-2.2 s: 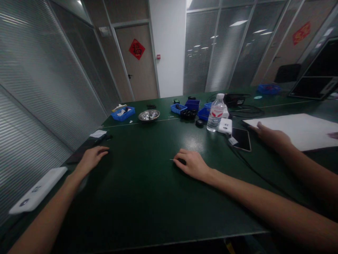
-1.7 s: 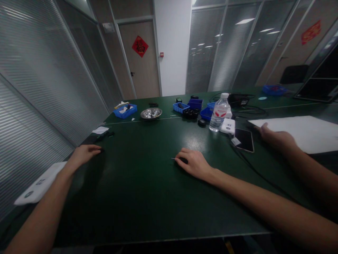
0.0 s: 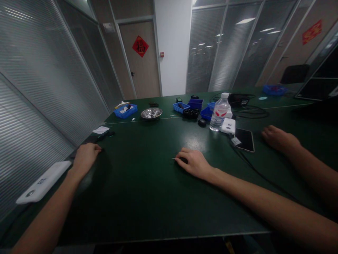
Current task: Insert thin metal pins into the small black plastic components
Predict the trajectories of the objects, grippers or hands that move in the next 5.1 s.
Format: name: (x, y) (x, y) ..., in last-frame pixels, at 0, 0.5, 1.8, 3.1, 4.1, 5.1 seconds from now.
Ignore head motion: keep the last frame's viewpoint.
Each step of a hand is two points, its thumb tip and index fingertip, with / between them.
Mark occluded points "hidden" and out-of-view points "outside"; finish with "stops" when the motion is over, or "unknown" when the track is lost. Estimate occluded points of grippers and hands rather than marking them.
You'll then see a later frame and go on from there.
small black plastic component: (102, 150) (103, 149) (171, 166) stops
left hand: (99, 150)/(101, 150) (99, 150)/(102, 151) (166, 167)/(170, 166) (168, 165)/(168, 163) stops

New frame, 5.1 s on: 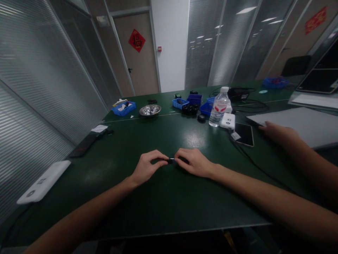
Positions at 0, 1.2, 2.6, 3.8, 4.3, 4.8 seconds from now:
small black plastic component: (169, 160) (169, 158) (170, 162) (125, 144) (101, 147) (101, 146)
left hand: (166, 163)/(170, 160) (167, 161)/(169, 156) (170, 170)/(174, 158) (124, 148)/(127, 144) (100, 146)/(101, 146) (99, 146)/(100, 145)
right hand: (177, 161)/(176, 161) (175, 160)/(175, 162) (179, 161)/(177, 160) (181, 156)/(180, 155) stops

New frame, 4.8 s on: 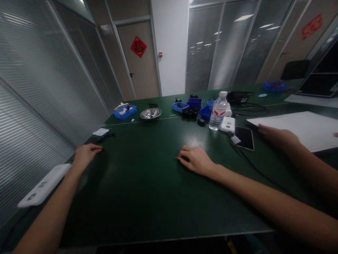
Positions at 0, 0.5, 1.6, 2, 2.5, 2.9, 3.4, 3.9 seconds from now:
small black plastic component: hidden hidden hidden (102, 149) (163, 165) (168, 167) (167, 165) (167, 165)
left hand: (101, 150)/(101, 149) (100, 150)/(103, 149) (101, 151)/(102, 151) (101, 151)/(101, 151) (160, 165)/(163, 165) (170, 171)/(169, 163) (168, 168)/(168, 165) (168, 168)/(169, 165)
right hand: (181, 159)/(180, 159) (180, 159)/(180, 159) (180, 159)/(180, 159) (181, 159)/(180, 159) (180, 160)/(180, 159) (179, 163)/(179, 161) (178, 166)/(179, 164) (177, 166)/(178, 165)

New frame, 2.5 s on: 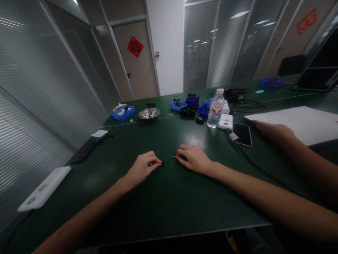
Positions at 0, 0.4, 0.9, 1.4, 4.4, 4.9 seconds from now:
thin screwdriver with dark green handle: (182, 157) (181, 160) (181, 162) (181, 163) (183, 167) (182, 166)
left hand: (159, 164)/(162, 164) (168, 170)/(168, 162) (167, 167)/(167, 164) (167, 167)/(168, 164) stops
right hand: (178, 158)/(178, 157) (177, 161)/(177, 159) (176, 164)/(177, 162) (176, 165)/(176, 163) unknown

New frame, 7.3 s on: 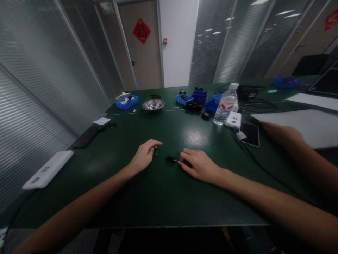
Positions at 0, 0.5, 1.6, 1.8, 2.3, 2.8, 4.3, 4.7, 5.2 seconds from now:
small black plastic component: (170, 159) (171, 161) (123, 140) (104, 140) (101, 140) hidden hidden hidden hidden
left hand: (154, 148)/(163, 145) (168, 163)/(170, 159) (123, 142)/(125, 138) (104, 141)/(107, 138) (100, 140)/(101, 138) (101, 140)/(105, 138) (101, 140)/(103, 139) stops

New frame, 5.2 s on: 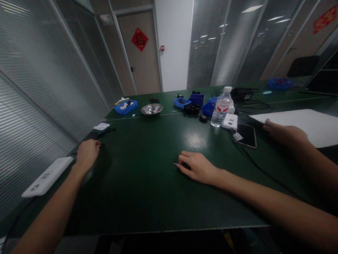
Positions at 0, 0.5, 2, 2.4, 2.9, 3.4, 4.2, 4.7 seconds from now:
small black plastic component: hidden hidden (101, 144) (116, 145) (169, 165) (170, 164) (173, 166) (173, 165)
left hand: (100, 145)/(101, 145) (100, 145)/(101, 145) (100, 145)/(101, 145) (114, 146)/(116, 146) (170, 169)/(171, 166) (170, 168)/(173, 164) stops

